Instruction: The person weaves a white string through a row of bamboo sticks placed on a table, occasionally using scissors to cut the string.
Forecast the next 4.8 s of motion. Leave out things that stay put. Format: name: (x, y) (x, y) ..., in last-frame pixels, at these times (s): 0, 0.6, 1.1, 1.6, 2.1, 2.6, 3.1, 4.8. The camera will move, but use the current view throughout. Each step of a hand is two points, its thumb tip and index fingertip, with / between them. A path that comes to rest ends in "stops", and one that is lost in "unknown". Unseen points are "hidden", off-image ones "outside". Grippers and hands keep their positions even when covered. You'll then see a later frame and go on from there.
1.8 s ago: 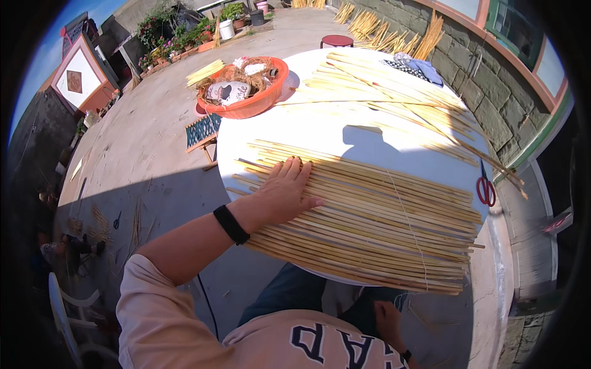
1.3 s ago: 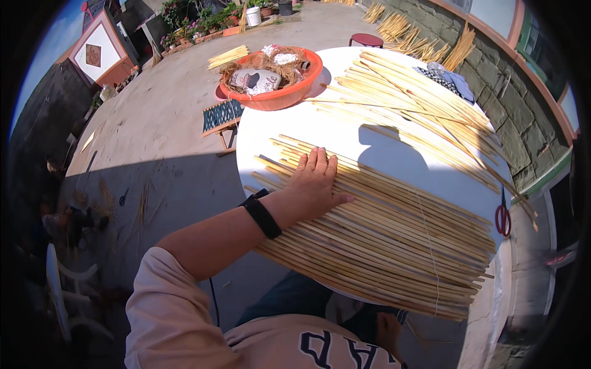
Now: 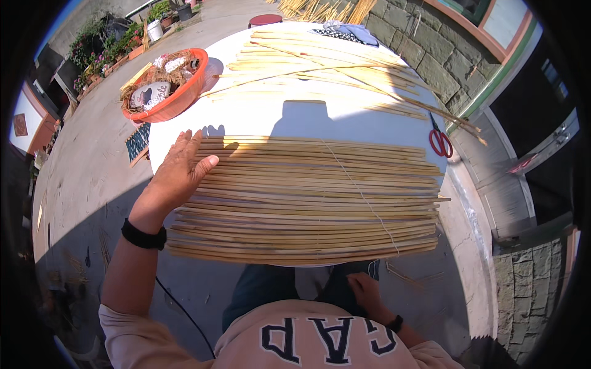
white string: (369, 205) (384, 221) (370, 192) (368, 185) (356, 168) (351, 150) (350, 153) (339, 133)
row of bamboo sticks: (305, 201) (305, 201) (308, 198) (307, 199) (303, 196) (302, 195) (301, 198) (290, 198)
left hand: (216, 160)/(199, 135) (242, 161)/(243, 129) (322, 160)/(305, 132) (323, 161)/(305, 132) (322, 161)/(303, 131) (325, 160)/(306, 132) (326, 163)/(304, 134) (284, 163)/(253, 139)
right hand: (351, 281)/(350, 278) (397, 193)/(395, 193) (339, 158)/(347, 157) (349, 127)/(359, 138) (334, 103)/(343, 109) (349, 104)/(353, 115) (344, 106)/(348, 115) (324, 110)/(329, 119)

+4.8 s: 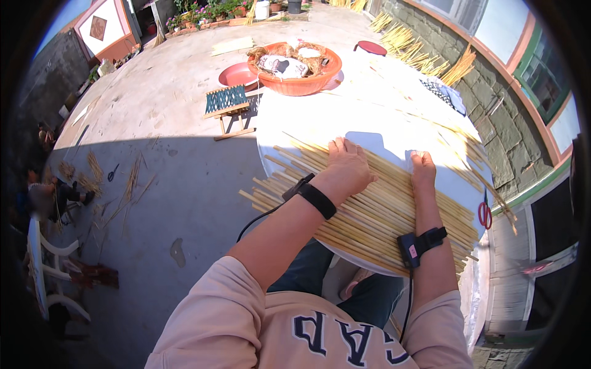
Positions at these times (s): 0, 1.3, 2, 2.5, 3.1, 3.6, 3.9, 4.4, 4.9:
row of bamboo sticks: (365, 208) (365, 208) (363, 207) (363, 206) (363, 207) (357, 202) stops
left hand: (374, 177)/(355, 148) (368, 163)/(345, 136) (367, 162)/(342, 135) (363, 167)/(335, 138) (363, 183)/(338, 151) (370, 312)/(368, 305) (273, 233)/(281, 234) (265, 202)/(275, 198) (247, 190)/(253, 183)

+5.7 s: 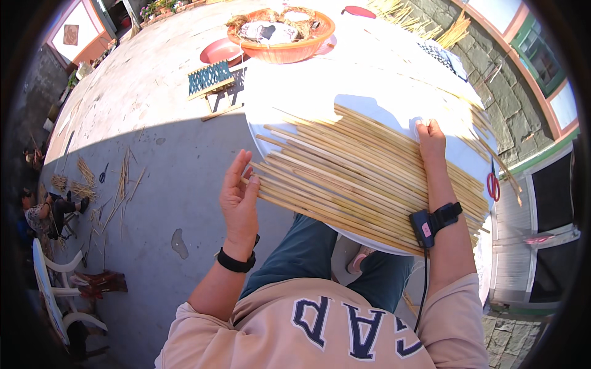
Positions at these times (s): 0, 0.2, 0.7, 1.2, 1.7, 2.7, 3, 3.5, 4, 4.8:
white string: (418, 137) (418, 137) (417, 136) (416, 135) (414, 135) (424, 130) (423, 122) (424, 121) (417, 123) (426, 177)
row of bamboo sticks: (368, 180) (368, 180) (368, 180) (368, 180) (366, 182) (374, 184) (377, 185) (397, 189) (375, 185) (375, 186)
left hand: (256, 179)/(244, 152) (258, 179)/(248, 153) (251, 177)/(245, 152) (341, 195)/(331, 154) (367, 187)/(347, 146) (365, 188)/(345, 147) (360, 187)/(342, 147) (352, 207)/(356, 156) (404, 156)/(401, 128) (407, 157)/(404, 128)
right hand: (417, 123)/(423, 135) (418, 124)/(423, 134) (417, 123)/(422, 134) (417, 123)/(422, 132) (415, 123)/(420, 133) (427, 120)/(432, 132) (425, 118)/(429, 129) (426, 115)/(424, 122) (418, 114)/(416, 120) (444, 120)/(446, 129)

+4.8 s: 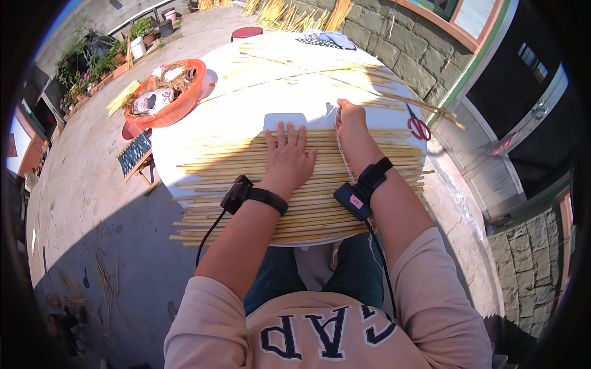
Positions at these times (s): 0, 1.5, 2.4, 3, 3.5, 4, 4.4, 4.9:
white string: (344, 157) (336, 150) (336, 150) (336, 150) (314, 125) (310, 121) (318, 125) (319, 123)
left hand: (314, 149)/(300, 126) (315, 151)/(308, 135) (317, 151)/(310, 134) unknown
right hand: (337, 98)/(342, 105) (320, 94)/(324, 100) (321, 94)/(325, 100) (320, 96)/(324, 102) (310, 97)/(315, 105) (307, 96)/(310, 106) (312, 98)/(311, 104) (314, 98)/(314, 105)

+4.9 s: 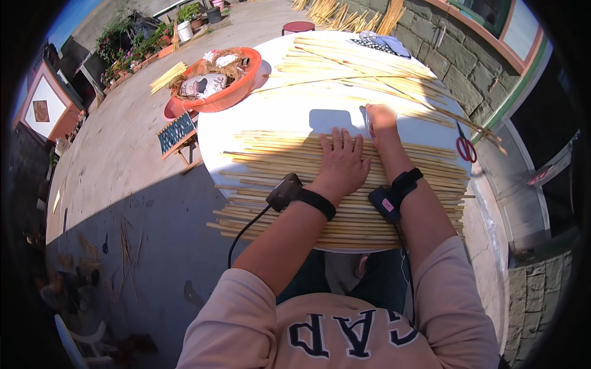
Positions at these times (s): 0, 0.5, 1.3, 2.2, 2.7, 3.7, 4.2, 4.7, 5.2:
white string: (370, 129) (372, 130) (390, 164) (400, 211) (398, 206) (398, 202) (399, 204) (386, 190) (392, 186)
right hand: (368, 103)/(367, 110) (366, 104)/(366, 110) (380, 100)/(386, 109) (383, 160)/(385, 161) (394, 168)/(395, 167) (394, 158)/(394, 159) (393, 140)/(390, 141) (371, 139)/(374, 137) (378, 139)/(382, 139)

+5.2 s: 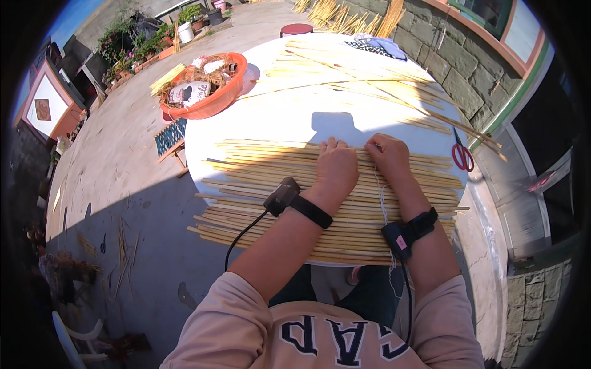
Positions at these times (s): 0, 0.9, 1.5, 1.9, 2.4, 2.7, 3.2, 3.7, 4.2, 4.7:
left hand: (346, 159)/(349, 153) (339, 162)/(344, 143) (340, 157)/(345, 144) (342, 158)/(344, 148) (346, 161)/(344, 148) (351, 163)/(346, 148) (356, 165)/(346, 145) (357, 165)/(348, 147) (353, 166)/(345, 147) (349, 164)/(347, 153)

